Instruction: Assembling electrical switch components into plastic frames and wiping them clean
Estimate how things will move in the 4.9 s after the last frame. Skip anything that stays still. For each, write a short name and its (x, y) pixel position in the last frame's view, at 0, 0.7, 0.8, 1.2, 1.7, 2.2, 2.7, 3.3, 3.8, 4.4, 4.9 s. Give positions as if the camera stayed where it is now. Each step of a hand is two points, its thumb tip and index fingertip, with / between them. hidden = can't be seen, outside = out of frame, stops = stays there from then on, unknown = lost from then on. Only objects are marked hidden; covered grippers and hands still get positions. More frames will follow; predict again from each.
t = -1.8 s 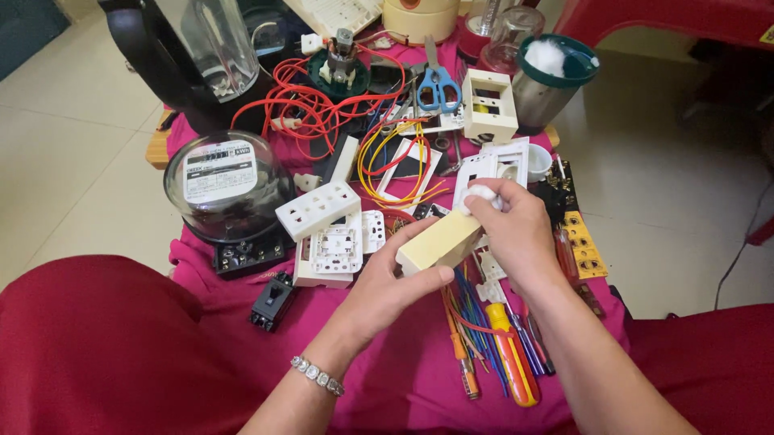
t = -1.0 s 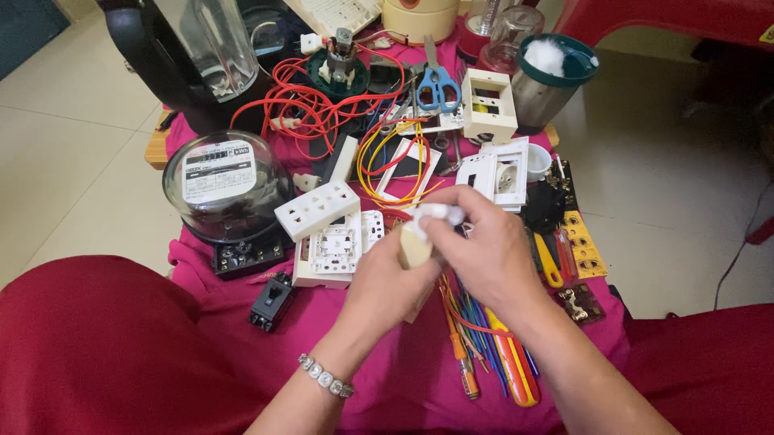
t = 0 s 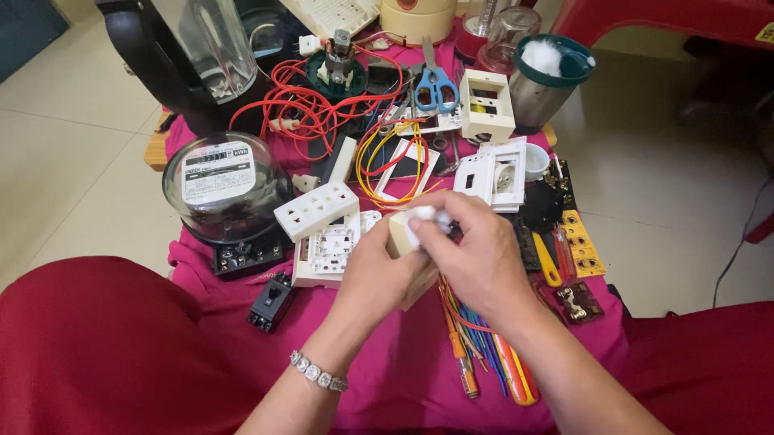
cream plastic switch box: (409, 245) (428, 247) (427, 245) (417, 256) (416, 260) (409, 262) (412, 259) (407, 248) (410, 248) (406, 230) (408, 233)
white cotton wad: (426, 219) (462, 195) (460, 195) (445, 213) (440, 225) (414, 237) (434, 224) (430, 217) (422, 213) (449, 205) (445, 205)
left hand: (428, 253)/(416, 229) (441, 268)/(429, 222) (445, 268)/(428, 215) (444, 265)/(426, 225) (443, 275)/(433, 242) (432, 267)/(437, 270) (431, 286)/(414, 240) (428, 257)/(406, 240) (449, 269)/(420, 207) (430, 234)/(398, 186) (433, 243)/(405, 190)
right hand: (420, 229)/(412, 209) (455, 201)/(453, 193) (453, 203)/(452, 188) (437, 224)/(433, 203) (436, 233)/(430, 218) (410, 247)/(402, 233) (423, 236)/(423, 219) (426, 228)/(418, 211) (414, 224)/(406, 206) (446, 212)/(440, 197) (442, 212)/(440, 198)

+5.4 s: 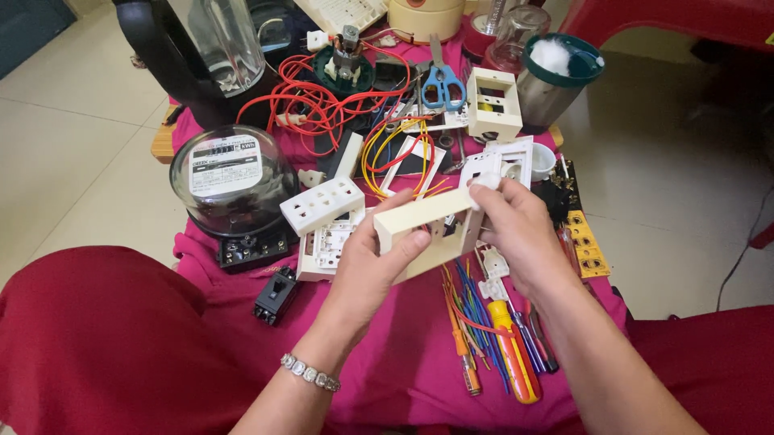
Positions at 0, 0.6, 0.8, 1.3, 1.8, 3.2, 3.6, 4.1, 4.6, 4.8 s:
cream plastic switch box: (427, 232) (430, 243) (431, 243) (441, 245) (412, 250) (412, 259) (418, 252) (425, 252) (410, 257) (422, 252)
white cotton wad: (484, 185) (479, 189) (478, 190) (454, 197) (414, 221) (421, 238) (454, 222) (482, 209) (428, 236) (452, 225)
left hand: (428, 240)/(407, 193) (422, 248)/(415, 214) (420, 258)/(408, 221) (464, 266)/(440, 227) (438, 248)/(419, 217) (437, 255)/(420, 234) (434, 258)/(419, 218) (436, 260)/(423, 219) (432, 253)/(420, 223) (442, 267)/(427, 226)
right hand: (473, 187)/(470, 185) (471, 193)/(467, 187) (466, 194)/(466, 193) (440, 205)/(442, 192) (422, 216)/(411, 214) (415, 238)/(405, 227) (440, 223)/(437, 215) (471, 210)/(476, 200) (413, 235)/(409, 231) (439, 225)/(440, 221)

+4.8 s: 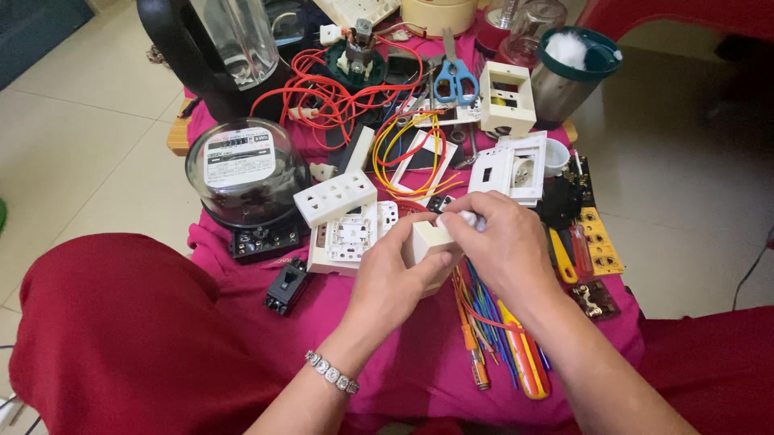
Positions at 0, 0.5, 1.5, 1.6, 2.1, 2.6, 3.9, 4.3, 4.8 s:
cream plastic switch box: (431, 247) (419, 254) (431, 247) (434, 247) (428, 252) (429, 237) (429, 227) (429, 223) (438, 230)
white cotton wad: (461, 220) (432, 227) (464, 215) (465, 212) (463, 208) (445, 201) (445, 203) (462, 207) (475, 211)
left hand: (451, 262)/(436, 221) (443, 257)/(428, 219) (450, 262)/(436, 224) (448, 262)/(433, 224) (441, 266)/(422, 206) (439, 254)/(428, 203) (433, 252)/(425, 198) (439, 249)/(437, 192) (447, 257)/(448, 200)
right hand: (448, 220)/(449, 216) (420, 227)/(420, 223) (448, 217)/(453, 208) (456, 215)/(460, 206) (453, 215)/(451, 204) (434, 207)/(435, 184) (463, 214)/(444, 191) (483, 233)/(462, 194) (473, 219)/(470, 206)

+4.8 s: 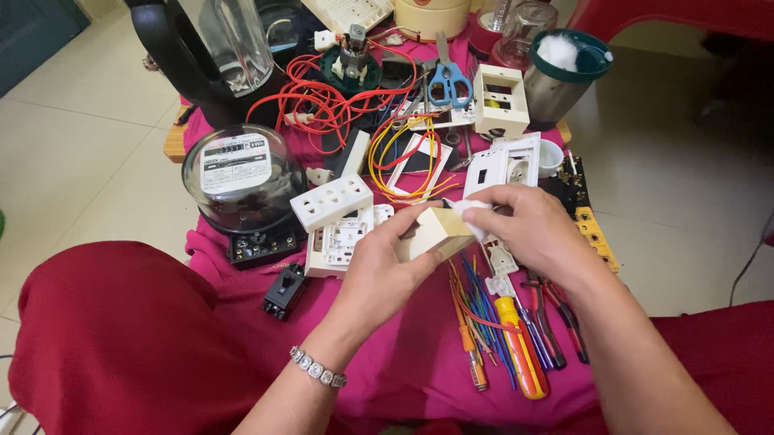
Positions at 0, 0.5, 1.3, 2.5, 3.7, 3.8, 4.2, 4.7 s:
cream plastic switch box: (435, 234) (426, 227) (436, 216) (420, 266) (427, 273) (428, 271) (419, 242) (419, 239)
white cotton wad: (473, 215) (450, 206) (478, 199) (426, 230) (430, 238) (430, 238) (469, 218) (464, 220)
left hand: (444, 261)/(445, 204) (439, 250)/(434, 196) (440, 246)/(431, 187) (442, 261)/(423, 252) (443, 261)/(429, 239) (451, 267)/(437, 243) (437, 238)/(411, 232) (443, 243)/(425, 214)
right hand: (470, 223)/(467, 210) (447, 211)/(450, 203) (483, 192)/(479, 193) (425, 231)/(420, 216) (426, 233)/(422, 224) (424, 230)/(422, 222) (461, 208)/(468, 208) (454, 210)/(457, 205)

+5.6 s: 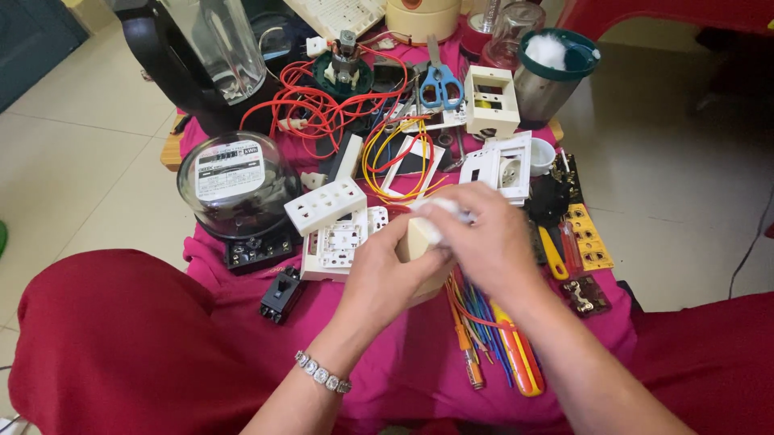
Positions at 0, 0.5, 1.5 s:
cream plastic switch box: (423, 251) (422, 242) (404, 239)
white cotton wad: (438, 213) (458, 196) (429, 206)
left hand: (447, 254)/(432, 226) (436, 241)/(423, 196) (342, 198)/(392, 194)
right hand: (427, 213)/(429, 205) (441, 194)/(442, 183) (431, 209)/(424, 185)

